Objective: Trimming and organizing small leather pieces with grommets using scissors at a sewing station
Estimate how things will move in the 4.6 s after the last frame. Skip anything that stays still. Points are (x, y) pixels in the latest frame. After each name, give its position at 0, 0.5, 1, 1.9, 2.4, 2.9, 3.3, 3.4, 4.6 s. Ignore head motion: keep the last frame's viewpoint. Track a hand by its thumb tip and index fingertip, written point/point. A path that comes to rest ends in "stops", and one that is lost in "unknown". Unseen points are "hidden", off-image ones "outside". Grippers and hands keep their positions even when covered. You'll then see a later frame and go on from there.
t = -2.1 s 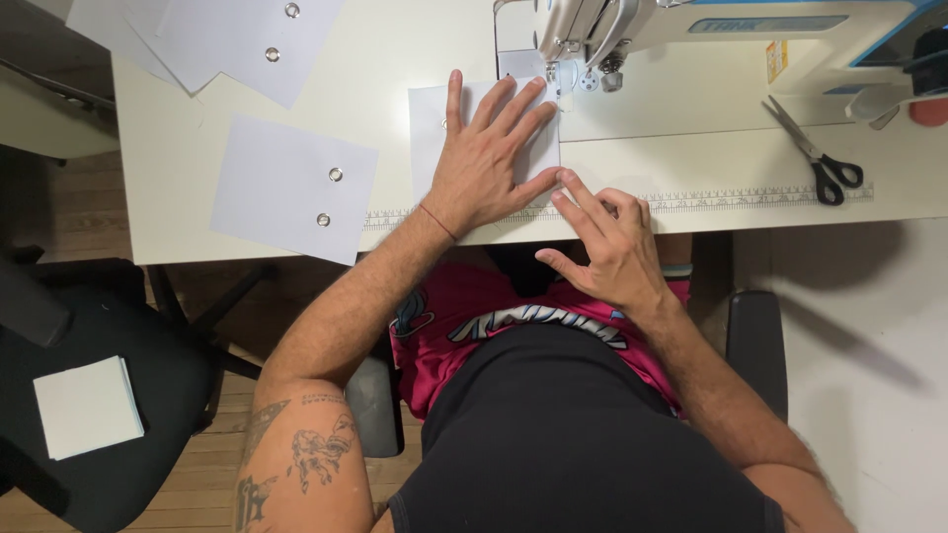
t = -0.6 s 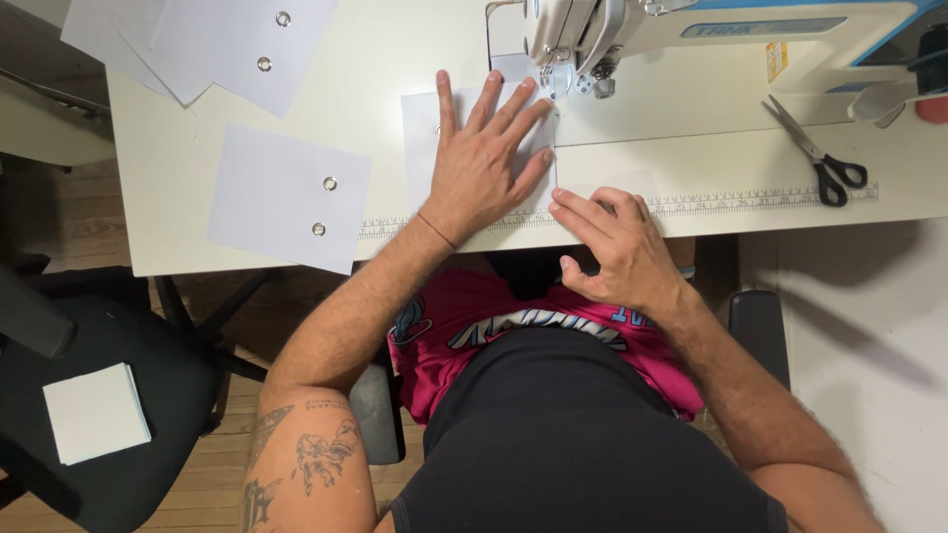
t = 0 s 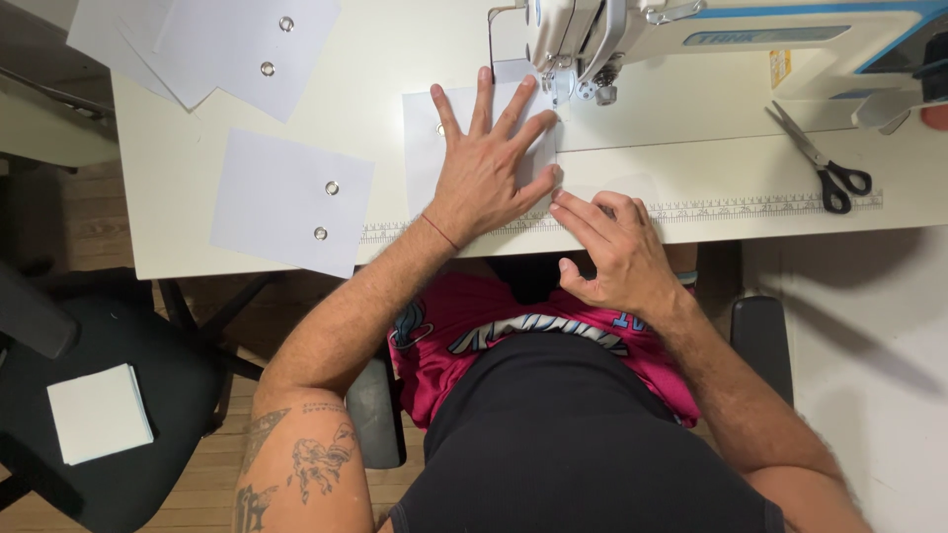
white leather piece with grommets: (480, 155) (481, 145) (482, 150) (476, 128) (474, 104) (473, 84) (470, 70) (470, 68) (474, 50)
left hand: (558, 164)/(550, 120) (560, 162)/(552, 116) (559, 167)/(553, 119) (556, 144)/(537, 66) (556, 127)/(533, 48) (557, 108)/(531, 22) (556, 97)/(528, 10) (545, 93)/(526, 6) (536, 43)/outside
right hand: (567, 258)/(555, 208) (774, 149)/(874, 99) (761, 151)/(859, 105) (541, 231)/(550, 181) (543, 220)/(549, 162) (544, 202)/(547, 142) (545, 187)/(545, 127) (546, 184)/(545, 124) (739, 146)/(813, 108)

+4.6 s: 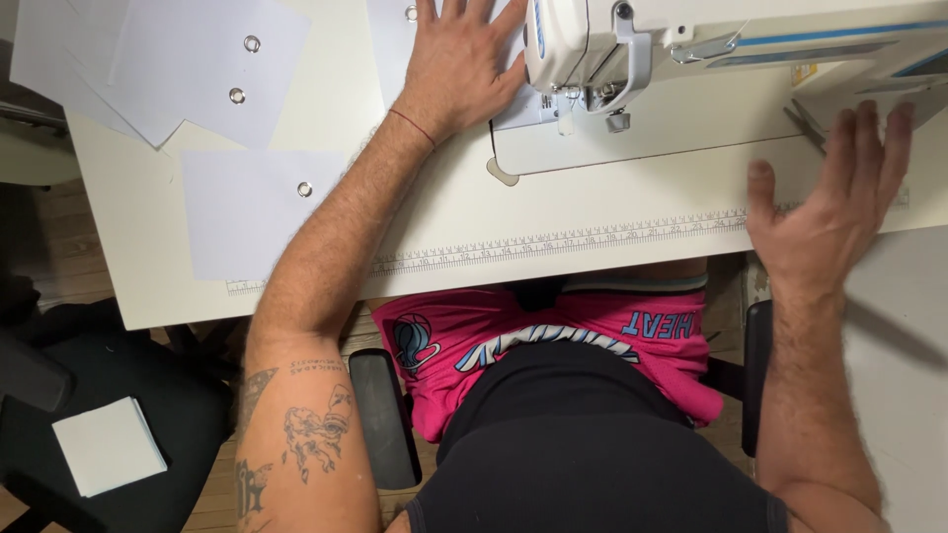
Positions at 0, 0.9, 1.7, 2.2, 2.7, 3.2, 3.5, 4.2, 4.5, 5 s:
white leather piece with grommets: (459, 59) (450, 57) (426, 96) (441, 145) (450, 185) (460, 196) (455, 196) (448, 192) stops
black-handled scissors: (809, 129) (809, 129) (816, 178) (736, 203) (720, 234) (684, 226) (675, 224) (527, 197) (503, 168) (499, 166)
left hand: (528, 49)/outside (524, 47)/outside (489, 31)/outside (460, 64)/(381, 37) (441, 109)/(433, 109) (445, 121)/(461, 118) (445, 112)/(458, 112) (441, 109)/(463, 113) (443, 117)/(466, 117) (445, 122)/(465, 117)
right hand: (760, 159)/(841, 113) (828, 170)/(842, 158) (831, 195)/(867, 166) (756, 221)/(759, 191) (739, 239)/(734, 210) (714, 242)/(731, 201) (714, 237)/(718, 219) (551, 217)/(552, 250) (531, 184)/(528, 220) (526, 185)/(525, 215)

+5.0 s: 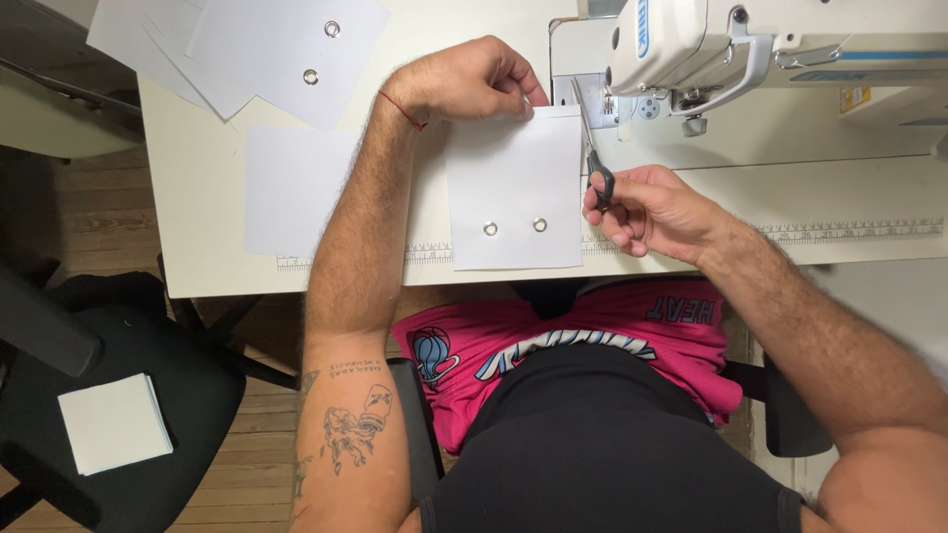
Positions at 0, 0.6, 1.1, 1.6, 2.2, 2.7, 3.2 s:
white leather piece with grommets: (514, 188) (513, 183) (531, 245) (514, 446) outside outside outside
black-handled scissors: (592, 151) (763, 210) (771, 235) (646, 369) outside outside outside
left hand: (523, 112)/(541, 110) (497, 106)/(520, 96) (467, 212)/(508, 211) (468, 462)/(449, 459) outside outside outside
right hand: (596, 179)/(589, 209) (782, 243)/(797, 229) (791, 274)/(794, 261) (652, 420)/(632, 398) outside outside outside

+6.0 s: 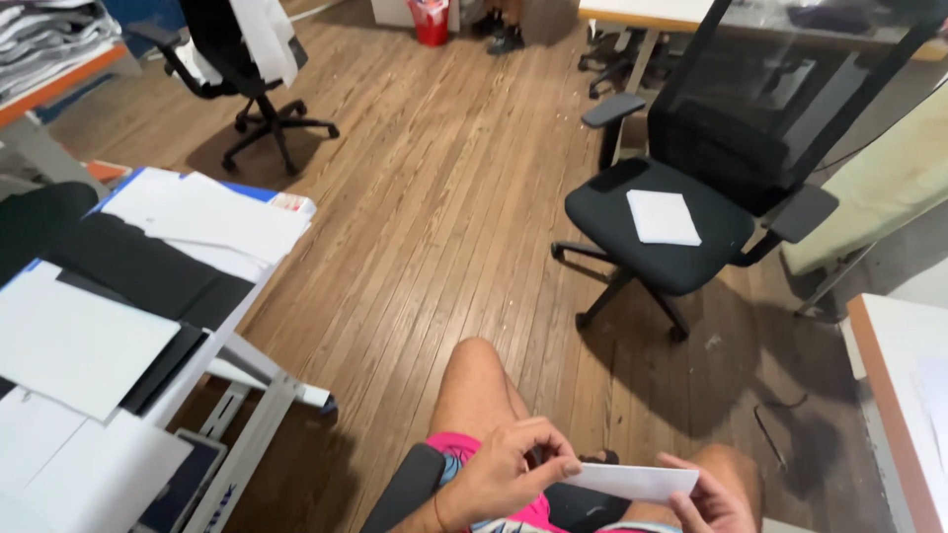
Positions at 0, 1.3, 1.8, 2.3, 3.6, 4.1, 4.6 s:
white leather piece with grommets: (630, 481) (712, 464) outside outside stops
white leather piece with grommets: (936, 400) (936, 400) (936, 400) outside outside outside outside
left hand: (579, 466)/(567, 470) (654, 460)/(654, 458) outside/(944, 415) (905, 404)/(909, 369) outside outside outside
right hand: (673, 491)/(670, 479) (793, 480)/(774, 456) outside outside outside outside outside

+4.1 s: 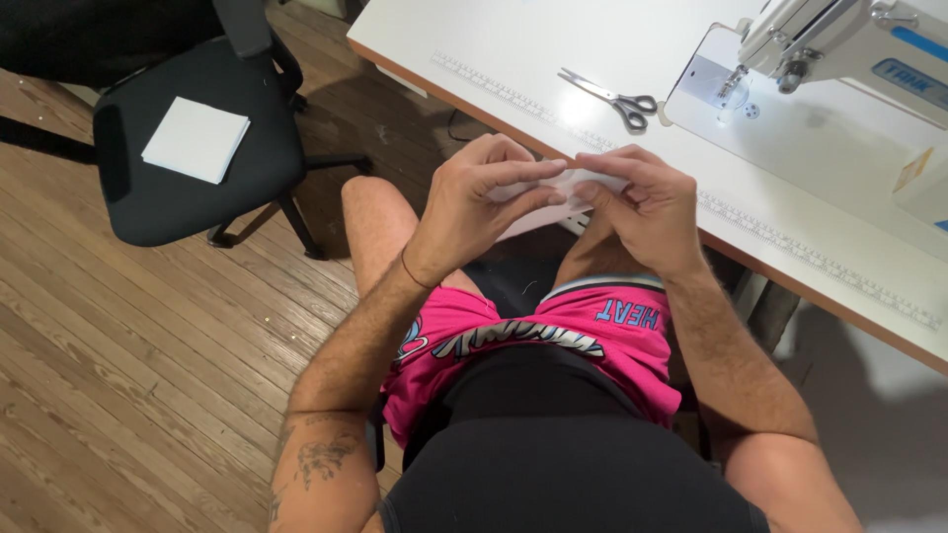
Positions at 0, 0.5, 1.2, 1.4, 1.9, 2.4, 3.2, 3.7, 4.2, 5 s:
white leather piece with grommets: (545, 200) (565, 204) (578, 168) (586, 160) (593, 199) (608, 193) (613, 179) (657, 77) (677, 52) (656, 84)
left hand: (560, 193)/(562, 168) (567, 187)/(565, 173) (582, 217)/(588, 204) (599, 219)/(595, 201) (625, 183)/(608, 175) (619, 154)/(605, 159) (628, 127)/(615, 134) (711, 79)/(685, 74) (728, 68)/(709, 69) (711, 118)/(697, 102)
right hand: (565, 189)/(573, 157) (580, 186)/(588, 178) (600, 178)/(591, 181) (603, 184)/(597, 184) (613, 208)/(606, 198) (611, 216)/(615, 204) (617, 220)/(619, 217) (657, 165)/(657, 184) (666, 161)/(667, 173) (651, 179)/(674, 194)

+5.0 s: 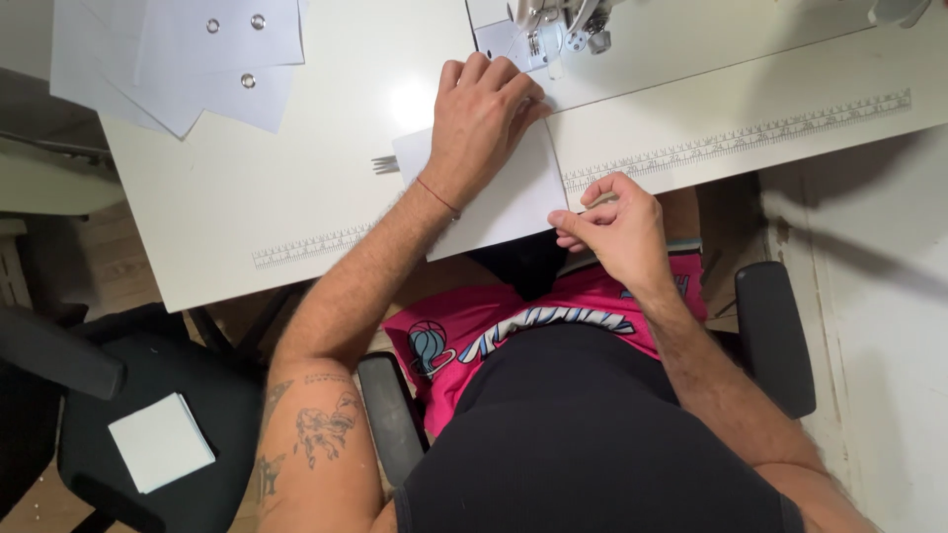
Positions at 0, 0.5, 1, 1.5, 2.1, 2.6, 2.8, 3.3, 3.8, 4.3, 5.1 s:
left hand: (553, 102)/(526, 96) (534, 145)/(532, 129) (441, 195)/(419, 142) (487, 182)/(458, 140) (522, 182)/(546, 140) (536, 172)/(537, 137) (551, 152)/(539, 141) (548, 153)/(533, 140) (541, 151)/(531, 138) (538, 153)/(539, 131) (545, 152)/(532, 128)
right hand: (550, 215)/(582, 209) (555, 210)/(556, 194) (542, 222)/(561, 197) (532, 234)/(553, 186) (554, 237)/(550, 192) (557, 261)/(550, 201) (559, 263)/(551, 208) (549, 195)/(565, 185) (549, 194)/(557, 194) (547, 197)/(555, 196) (556, 242)/(551, 207)

